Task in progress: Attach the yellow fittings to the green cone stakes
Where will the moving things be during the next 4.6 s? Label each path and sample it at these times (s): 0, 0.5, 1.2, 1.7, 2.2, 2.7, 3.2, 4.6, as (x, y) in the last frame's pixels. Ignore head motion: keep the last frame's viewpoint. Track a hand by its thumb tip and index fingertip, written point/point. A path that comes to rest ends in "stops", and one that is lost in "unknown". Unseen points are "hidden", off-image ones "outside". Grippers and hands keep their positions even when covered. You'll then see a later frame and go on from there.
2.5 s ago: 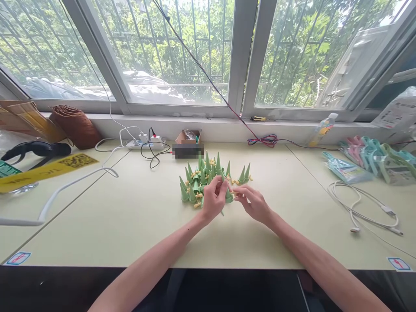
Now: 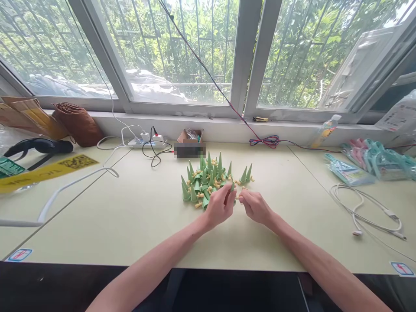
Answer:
left hand: (234, 193)/(237, 193) (234, 189)/(234, 190) (236, 192)/(237, 193) (232, 184)/(232, 187) (238, 197)/(238, 198) (235, 189)/(235, 191) (233, 187)/(232, 189) (231, 182)/(230, 187)
right hand: (242, 197)/(243, 206) (240, 196)/(240, 203) (242, 192)/(246, 203) (239, 197)/(237, 195) (243, 193)/(250, 205) (239, 194)/(237, 192) (240, 196)/(234, 195) (240, 198)/(237, 193)

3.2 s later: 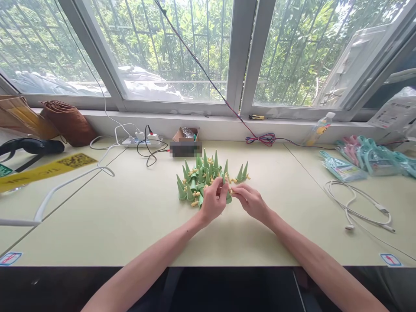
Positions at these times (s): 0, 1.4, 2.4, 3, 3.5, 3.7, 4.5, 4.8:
green cone stake with yellow fitting: (224, 185) (221, 188) (230, 187) (235, 188) (238, 193) (242, 197) (240, 190) (244, 185)
left hand: (229, 185)/(228, 188) (227, 181)/(226, 185) (233, 190)/(233, 191) (228, 186)/(227, 201) (236, 190)/(238, 205) (242, 196)/(237, 204) (236, 196)/(242, 190) (233, 190)/(237, 200)
right hand: (236, 194)/(230, 194) (237, 196)/(233, 191) (236, 192)/(241, 200) (245, 188)/(242, 193) (246, 190)/(242, 195) (247, 188)/(244, 194) (248, 187)/(251, 199) (252, 185)/(252, 196)

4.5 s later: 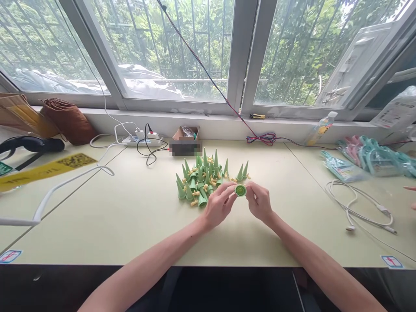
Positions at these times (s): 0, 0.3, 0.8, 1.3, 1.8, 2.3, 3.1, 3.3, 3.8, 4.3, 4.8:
green cone stake with yellow fitting: (240, 190) (244, 185) (240, 192) (237, 188) (237, 188) (233, 189) (239, 198) (238, 198) (238, 195) (237, 198) (237, 199)
left hand: (236, 195)/(242, 190) (233, 189)/(236, 199) (238, 191)/(241, 206) (243, 201)/(236, 202) (238, 197)/(241, 196) (238, 196)/(241, 188) (241, 206)/(238, 205) (243, 206)/(239, 200) (246, 207)/(236, 215) (242, 201)/(238, 199) (241, 203)/(238, 203)
right hand: (248, 187)/(251, 199) (252, 185)/(252, 196) (247, 188)/(246, 197) (246, 187)/(251, 198) (245, 187)/(247, 196) (239, 194)/(244, 201) (243, 182)/(241, 183) (242, 185)/(239, 183) (243, 187)/(240, 188) (244, 186)/(244, 188) (243, 183)/(240, 183)

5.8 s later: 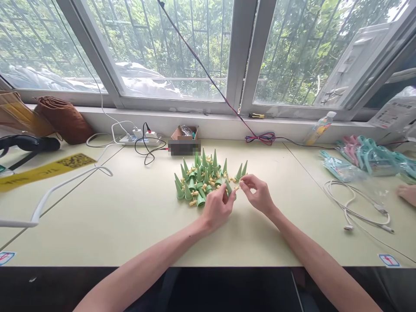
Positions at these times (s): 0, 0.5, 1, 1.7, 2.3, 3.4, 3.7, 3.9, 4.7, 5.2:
right hand: (241, 183)/(241, 183) (239, 186)/(239, 186) (239, 185)/(238, 186) (237, 186)/(240, 193) (236, 188)/(236, 190) (236, 187)/(240, 195) (236, 188)/(237, 191) stops

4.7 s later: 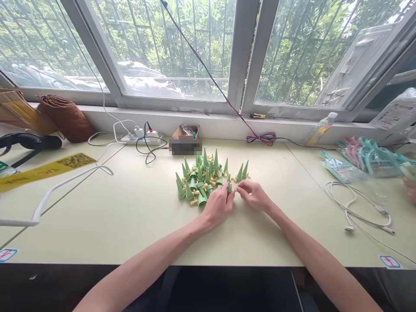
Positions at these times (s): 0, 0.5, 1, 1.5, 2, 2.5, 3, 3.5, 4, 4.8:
green cone stake with yellow fitting: (229, 187) (230, 187) (232, 190) (231, 190) (235, 193) (234, 193) (235, 197) hidden hidden (234, 193)
left hand: (233, 192)/(232, 195) (234, 192)/(232, 195) (235, 194)/(233, 198) (235, 193)/(234, 197) (238, 197)/(237, 199) (238, 197)/(238, 196) (239, 198)/(242, 196) (238, 199)/(243, 195) (239, 198)/(243, 195) (239, 196)/(238, 194)
right hand: (236, 188)/(238, 193) (237, 188)/(237, 191) (238, 186)/(245, 196) (238, 186)/(240, 192) (238, 185)/(247, 196) (239, 185)/(249, 196) (239, 185)/(251, 194) (239, 184)/(251, 195) (239, 184)/(249, 198) (242, 180)/(244, 187)

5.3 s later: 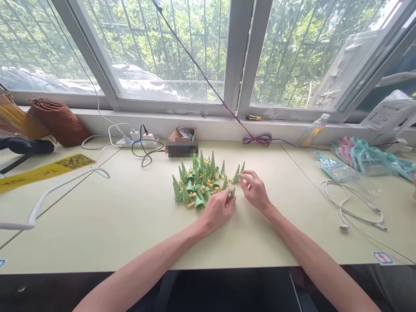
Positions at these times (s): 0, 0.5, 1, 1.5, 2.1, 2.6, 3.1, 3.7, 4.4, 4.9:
green cone stake with yellow fitting: (233, 193) (233, 192) (232, 189) (231, 187) stops
green cone stake with yellow fitting: (237, 175) (237, 175) (237, 175) (237, 176) (239, 179) (239, 181) (240, 182) (239, 189) (239, 191) (240, 193)
left hand: (234, 198)/(235, 196) (234, 198)/(235, 193) (232, 195)/(234, 189) (231, 192)/(233, 186) (229, 191)/(229, 190) (228, 192)/(229, 194) (232, 192)/(230, 198) (240, 197)/(238, 192) (242, 204)/(238, 200) (243, 206)/(241, 203)
right hand: (240, 180)/(237, 177) (238, 182)/(233, 175) (236, 183)/(232, 175) (238, 181)/(233, 175) (241, 180)/(236, 178) (240, 182)/(238, 181) (241, 181)/(240, 181) (242, 184)/(240, 183) (246, 181)/(243, 177) (235, 186)/(228, 175)

